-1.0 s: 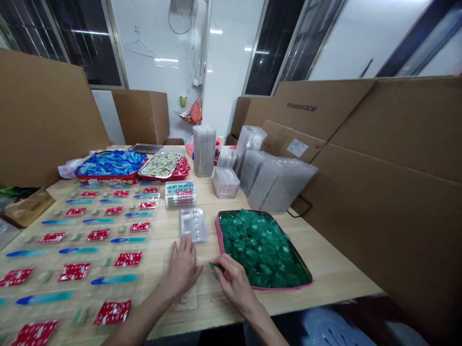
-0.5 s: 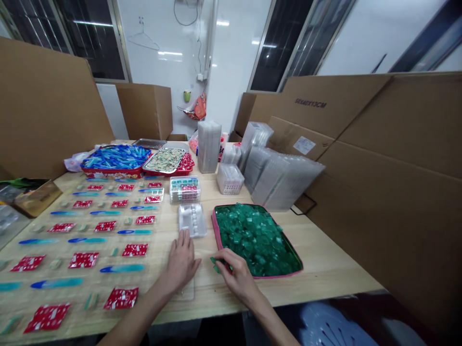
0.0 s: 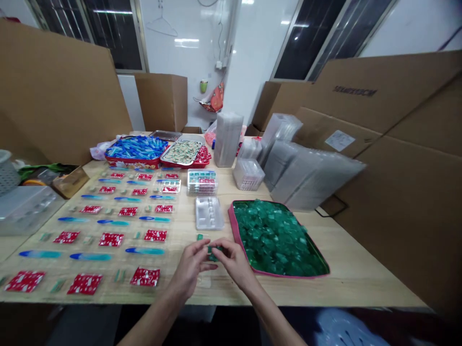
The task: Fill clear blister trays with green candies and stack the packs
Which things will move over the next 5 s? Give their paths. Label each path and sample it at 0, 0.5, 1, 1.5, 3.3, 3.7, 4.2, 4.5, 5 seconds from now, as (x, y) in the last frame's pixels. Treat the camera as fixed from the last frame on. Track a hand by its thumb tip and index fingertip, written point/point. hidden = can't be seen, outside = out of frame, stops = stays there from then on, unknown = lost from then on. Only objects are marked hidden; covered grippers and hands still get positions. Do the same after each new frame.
handful of green candies: (212, 254) (198, 262) (196, 265) (205, 268) (195, 275) (197, 283) hidden hidden hidden
green square candy: hidden hidden hidden hidden (216, 262) (211, 268) (203, 257) (199, 243) (198, 244)
left hand: (209, 245)/(211, 240) (202, 255)/(198, 256) (200, 259)/(196, 260) (209, 265)/(207, 261) (203, 266)/(202, 265) (204, 273)/(208, 268) (200, 259)/(199, 262) (195, 245)/(196, 246) (195, 244)/(194, 242)
right hand: (211, 249)/(208, 246) (205, 258)/(205, 255) (199, 265)/(204, 264) (207, 268)/(209, 264) (220, 265)/(222, 260) (214, 272)/(218, 268) (206, 259)/(210, 255) (204, 244)/(203, 244) (202, 242)/(196, 244)

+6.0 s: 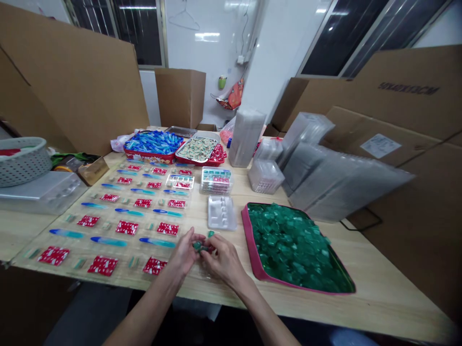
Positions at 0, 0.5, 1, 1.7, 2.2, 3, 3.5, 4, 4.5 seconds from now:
green square candy: hidden (195, 249) (196, 251) (199, 254) (201, 255) (192, 249) (200, 255) (208, 247) (211, 245)
left hand: (194, 227)/(203, 237) (203, 240)/(202, 241) (213, 250)/(212, 249) (210, 251)/(207, 248) (205, 261)/(209, 258) (187, 226)/(200, 240) (195, 229)/(208, 242) (210, 248)/(208, 246) (214, 240)/(210, 242)
right hand: (206, 252)/(203, 251) (209, 260)/(204, 253) (209, 257)/(214, 253) (212, 249)/(216, 248) (214, 262)/(214, 265) (210, 257)/(204, 260) (209, 258)/(196, 252) (209, 251)/(210, 243) (212, 243)/(216, 241)

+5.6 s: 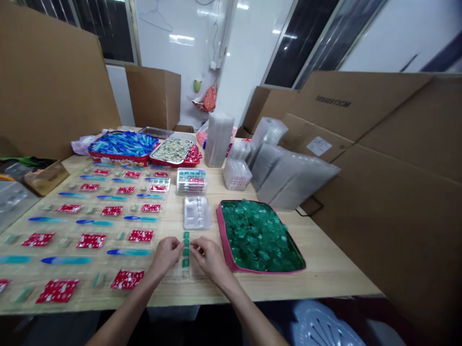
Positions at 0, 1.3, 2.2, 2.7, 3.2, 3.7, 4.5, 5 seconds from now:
green square candy: hidden (191, 272) (181, 275) (180, 279) (182, 278) (183, 278) (184, 278) (189, 273)
left hand: (184, 243)/(182, 251) (176, 266)/(177, 268) (169, 256)/(175, 268) (163, 251)/(173, 265) (165, 252)/(174, 265) (165, 251)/(174, 264) (173, 286)/(178, 286) (174, 293)/(180, 291)
right hand: (197, 247)/(191, 246) (194, 274)/(191, 272) (186, 274)/(184, 285) (185, 278)/(178, 277) (187, 279)/(180, 283) (185, 277)/(179, 280) (241, 194)/(239, 189) (209, 252)/(203, 242)

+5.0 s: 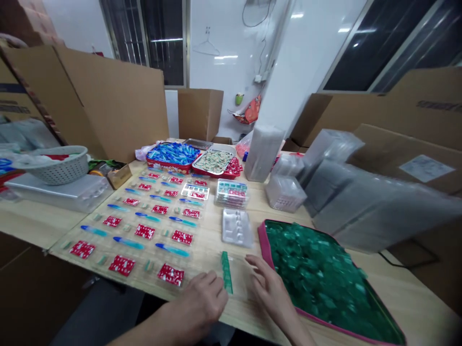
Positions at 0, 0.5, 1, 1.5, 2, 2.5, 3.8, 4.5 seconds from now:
clear blister tray: (224, 274) (182, 269) (165, 263) stops
clear blister tray: hidden hidden hidden hidden (236, 224) (236, 226) (235, 282) (234, 287)
green square candy: (225, 263) (179, 257) (161, 251) stops
green square candy: (227, 280) (194, 262) (176, 254) (176, 257) stops
green square candy: (227, 271) (186, 259) (168, 253) stops
green square candy: (229, 289) (202, 263) (183, 256) (183, 262) stops
left hand: (214, 304)/(220, 305) (159, 268)/(158, 275) (142, 258)/(145, 261) (179, 286)/(184, 256) (218, 279)/(219, 259) (223, 283)/(224, 260) (219, 288)/(239, 282) (240, 313)/(249, 286)
right hand: (251, 274)/(245, 261) (204, 266)/(206, 262) (184, 257)/(192, 251) (211, 249)/(211, 252) (226, 238)/(227, 239) (229, 235)/(228, 239) (239, 260)/(239, 260) (304, 262)/(297, 265)

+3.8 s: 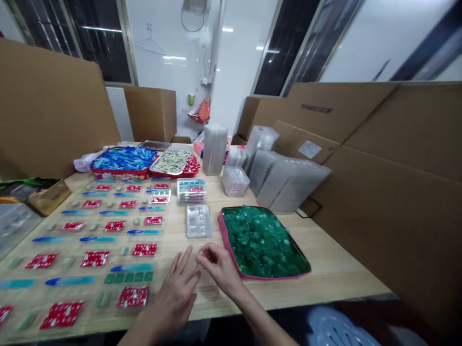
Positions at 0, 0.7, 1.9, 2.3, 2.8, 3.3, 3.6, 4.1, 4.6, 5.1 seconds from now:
green square candy: hidden hidden hidden (231, 245) (210, 260) (203, 265) (201, 265) stops
left hand: (184, 290)/(201, 276) (208, 303)/(212, 275) (202, 318)/(210, 284) (201, 319)/(210, 283) (204, 321)/(210, 283) (205, 322)/(210, 282) (200, 316)/(209, 283) (196, 316)/(206, 284) (199, 316)/(206, 280) (200, 318)/(206, 282)
right hand: (198, 255)/(198, 255) (249, 237)/(245, 241) (246, 242)/(241, 244) (228, 247)/(227, 244) (212, 262)/(210, 254) (209, 267)/(202, 267) (204, 268)/(203, 274) (243, 239)/(235, 240) (206, 274)/(213, 268) (206, 274)/(207, 269)

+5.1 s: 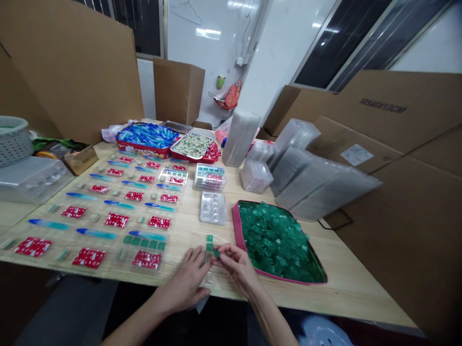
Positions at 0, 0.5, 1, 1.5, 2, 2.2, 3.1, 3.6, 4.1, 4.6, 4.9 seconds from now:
green square candy: (217, 254) (212, 257) (209, 256) (208, 256) (208, 255) (208, 255) (208, 255) (208, 255) (208, 255) (208, 255) (204, 258)
green square candy: hidden hidden hidden hidden hidden (269, 248) (205, 266) stops
left hand: (206, 292)/(215, 263) (205, 290)/(213, 261) (204, 292)/(211, 267) (201, 286)/(210, 263) (204, 283)/(210, 262) (202, 285)/(209, 262) (200, 283)/(210, 264) (201, 284)/(209, 261) (202, 288)/(208, 268) (198, 286)/(207, 277) (193, 290)/(202, 294)
right hand: (220, 256)/(220, 252) (215, 256)/(209, 256) (213, 255)/(212, 260) (211, 258)/(206, 262) (279, 247)/(275, 245) (265, 249)/(261, 246) (213, 268)/(206, 266) (265, 253)/(259, 250) (213, 278)/(207, 281) (209, 279)/(204, 288) (222, 262)/(218, 246)

